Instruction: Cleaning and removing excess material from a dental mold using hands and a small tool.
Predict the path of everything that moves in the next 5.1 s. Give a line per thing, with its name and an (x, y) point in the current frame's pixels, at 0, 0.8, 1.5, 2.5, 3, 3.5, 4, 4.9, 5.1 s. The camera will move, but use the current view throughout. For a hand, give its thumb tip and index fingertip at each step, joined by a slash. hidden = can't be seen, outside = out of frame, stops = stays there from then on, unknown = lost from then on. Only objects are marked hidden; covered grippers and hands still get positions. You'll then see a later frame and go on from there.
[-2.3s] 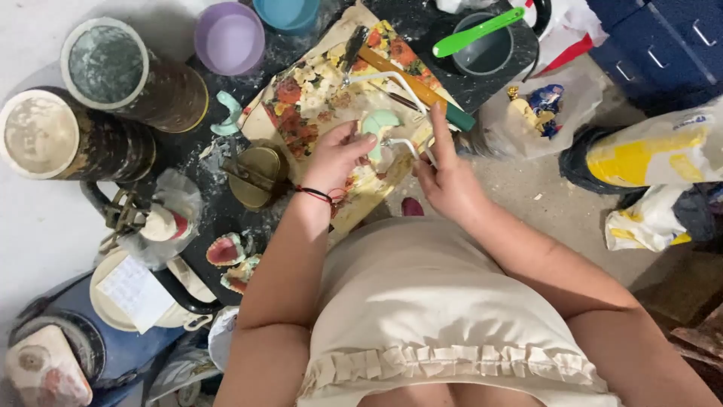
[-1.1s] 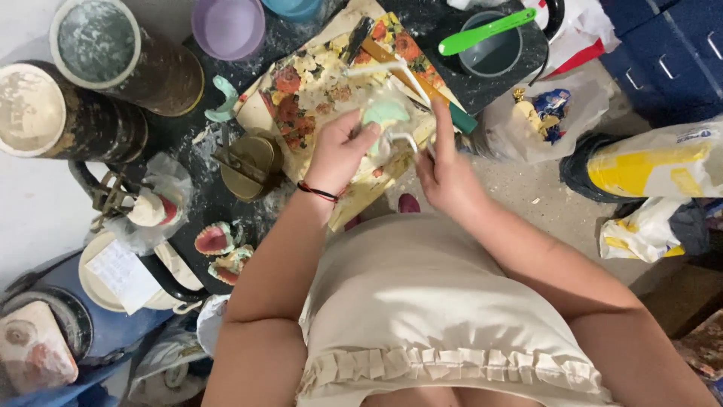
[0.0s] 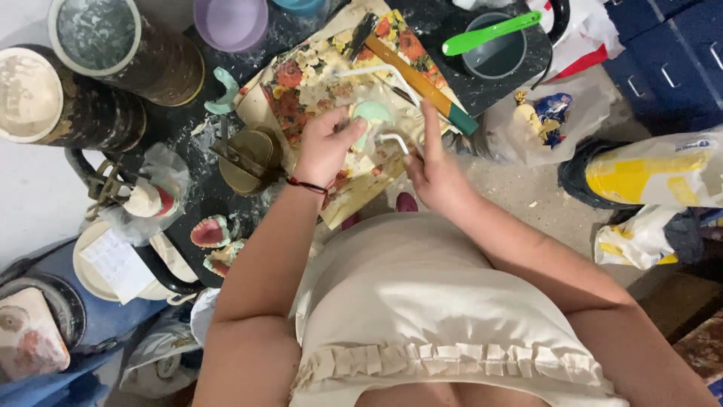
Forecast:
pink dental mold with plaster: (371, 122) (363, 109) (377, 115) (370, 117) (369, 116) (363, 130) (285, 118) (366, 115) (365, 114)
small white-framed hand saw: (398, 95) (402, 103) (402, 88) (398, 95) (399, 96) (413, 57) (279, 118) stops
small dark-handled knife: (406, 96) (406, 96) (406, 96) (406, 96) (406, 96) (406, 96) (406, 96) (387, 117) (384, 118)
left hand: (365, 119)/(355, 118) (355, 110)/(354, 118) (376, 120)/(373, 126) (362, 117)/(358, 122) (365, 113)/(362, 122) (358, 139)/(354, 117) (283, 142)/(266, 117) (370, 130)/(355, 104) (367, 128)/(355, 108)
right hand: (412, 159)/(433, 97) (416, 163)/(434, 104) (407, 147)/(425, 83) (412, 154)/(429, 99) (414, 148)/(428, 88) (425, 128)/(460, 66) (329, 167)/(315, 140) (404, 125)/(404, 121) (413, 126)/(415, 128)

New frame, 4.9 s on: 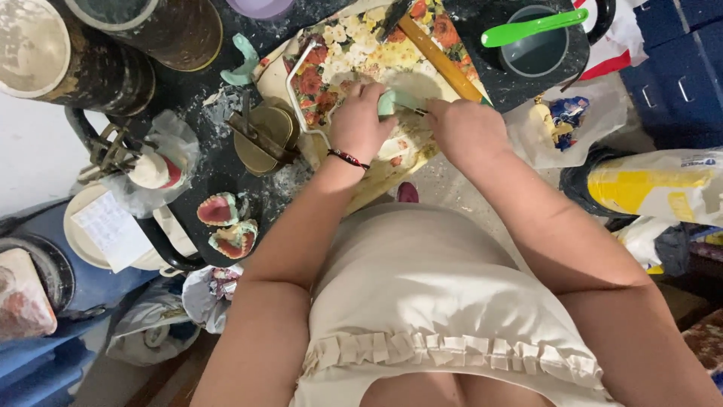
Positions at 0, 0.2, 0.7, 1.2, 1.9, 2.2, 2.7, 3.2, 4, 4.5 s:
small dark-handled knife: (420, 111) (417, 111) (410, 109) (410, 108) (410, 107) (410, 108) (432, 113) (410, 131) (430, 131) (412, 120)
left hand: (395, 120)/(382, 91) (391, 117)/(380, 94) (389, 120)/(380, 94) (393, 119)/(380, 93) (394, 116)/(380, 87) (393, 115)/(381, 88) (365, 112)/(360, 92) (382, 99)/(434, 101) (383, 116)/(377, 94) (376, 117)/(388, 97)
right hand: (431, 119)/(431, 115) (440, 121)/(440, 123) (445, 125)/(440, 122) (431, 117)/(430, 122) (432, 112)/(431, 110) (426, 109)/(426, 108) (441, 120)/(445, 113) (421, 142)/(421, 129) (442, 144)/(441, 134) (446, 127)/(447, 131)

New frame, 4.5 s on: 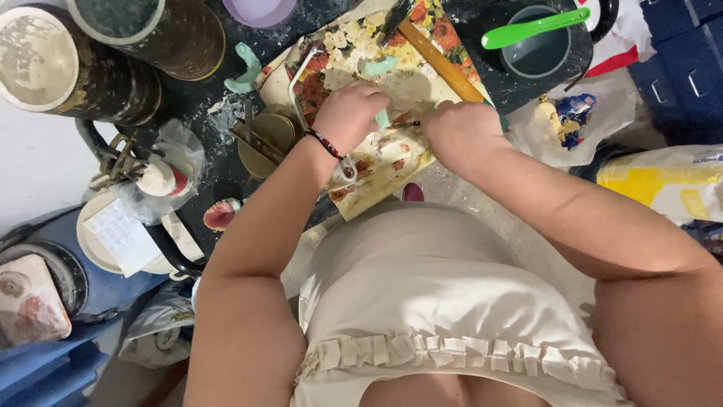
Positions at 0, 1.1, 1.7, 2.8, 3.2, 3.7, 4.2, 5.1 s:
curved green plaster fragment: (377, 66) (377, 66) (377, 66) (377, 66) (377, 66) (377, 66) (364, 72) (499, 146)
small green plaster fragment: (382, 118) (385, 121) (385, 119) (380, 116) (381, 112) (361, 103) (343, 112) hidden
left hand: (377, 121)/(389, 101) (386, 127)/(391, 99) (387, 126)/(390, 101) (373, 121)/(387, 98) (378, 116)/(385, 98) (361, 97)/(356, 98) (335, 104)/(338, 98) (448, 135)/(446, 107)
right hand: (447, 130)/(448, 134) (446, 121)/(451, 129) (432, 128)/(432, 131) (413, 139)/(415, 126) (410, 132)/(413, 123) (427, 108)/(432, 96) (374, 106)/(370, 71) (503, 128)/(495, 119)

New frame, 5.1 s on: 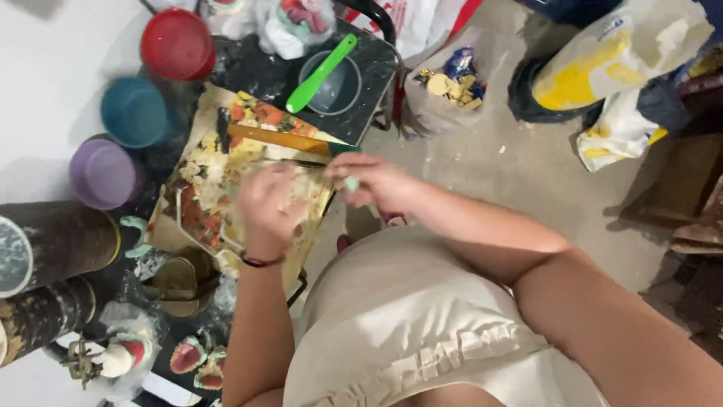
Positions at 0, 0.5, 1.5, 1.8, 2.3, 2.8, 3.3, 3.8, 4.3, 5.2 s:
pink dental mold with plaster: (269, 206) (269, 206) (272, 201) (273, 206) (247, 195) stops
small dark-handled knife: hidden (300, 164) (300, 164) (285, 162) (298, 189) (283, 203) (276, 199) (267, 202) (268, 201) (269, 207)
left hand: (309, 197)/(292, 178) (233, 189)/(225, 185) (278, 202)/(257, 180) (281, 211)/(265, 190) (236, 208)/(232, 197) (249, 210)/(236, 197) (251, 206)/(241, 197) (251, 206)/(240, 199) (253, 206)/(243, 202) (248, 208)/(238, 207)
right hand: (339, 172)/(330, 166) (423, 153)/(420, 147) (363, 155)/(356, 151) (320, 189)/(298, 160) (306, 197)/(307, 179) (288, 211)/(294, 202) (307, 206)/(318, 211) (300, 212)/(310, 218) (297, 204)/(283, 190) (293, 209)/(277, 195)

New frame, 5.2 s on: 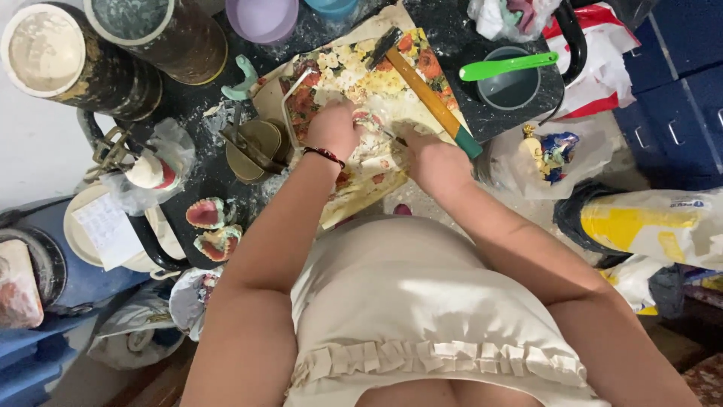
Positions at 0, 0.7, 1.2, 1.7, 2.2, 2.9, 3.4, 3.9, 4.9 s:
pink dental mold with plaster: (366, 122) (365, 122) (365, 124) (363, 112) (371, 123) (362, 121) (372, 124) (370, 124) (344, 108)
small dark-handled knife: (398, 139) (395, 132) (394, 138) (407, 121) (414, 130) (429, 148) stops
left hand: (362, 128)/(351, 120) (364, 130)/(348, 116) (360, 131)/(350, 117) (352, 125)/(347, 117) (373, 133)/(367, 114) (373, 149)/(358, 133) (373, 139)/(368, 138) (369, 140)/(362, 135) (355, 121)/(350, 121)
right hand: (411, 155)/(402, 135) (397, 139)/(395, 133) (398, 146)/(398, 137) (418, 160)/(416, 119) (389, 111)/(386, 103) (381, 123)/(373, 132) (376, 144)/(382, 147) (380, 143)/(388, 149) (390, 129)/(393, 137)

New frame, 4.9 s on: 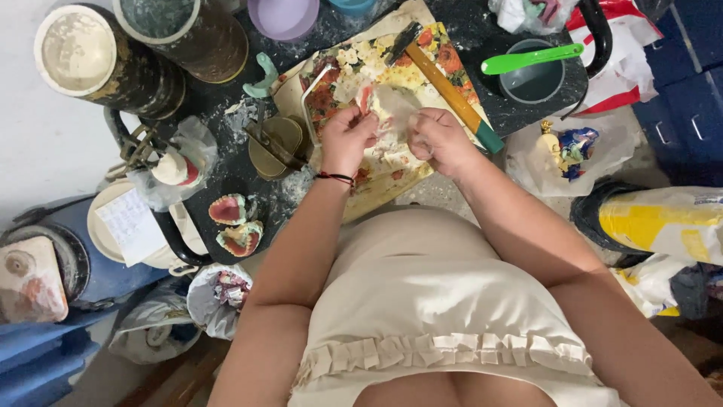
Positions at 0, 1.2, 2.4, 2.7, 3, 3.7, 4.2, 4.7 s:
pink dental mold with plaster: (366, 103) (373, 118) (412, 140) (411, 143) (411, 135) (401, 133) (404, 134) (402, 146)
left hand: (376, 115)/(371, 116) (371, 129)/(370, 125) (408, 176)/(422, 116) (408, 174)/(421, 115) (408, 170)/(419, 107) (402, 162)/(416, 102) (407, 167)/(415, 108) (402, 169)/(418, 127)
right hand: (412, 123)/(415, 132) (424, 118)/(429, 131) (397, 148)/(398, 160) (403, 139)/(407, 153) (390, 128)/(395, 147) (420, 115)/(414, 155) (394, 135)/(400, 151) (397, 144)/(401, 166)

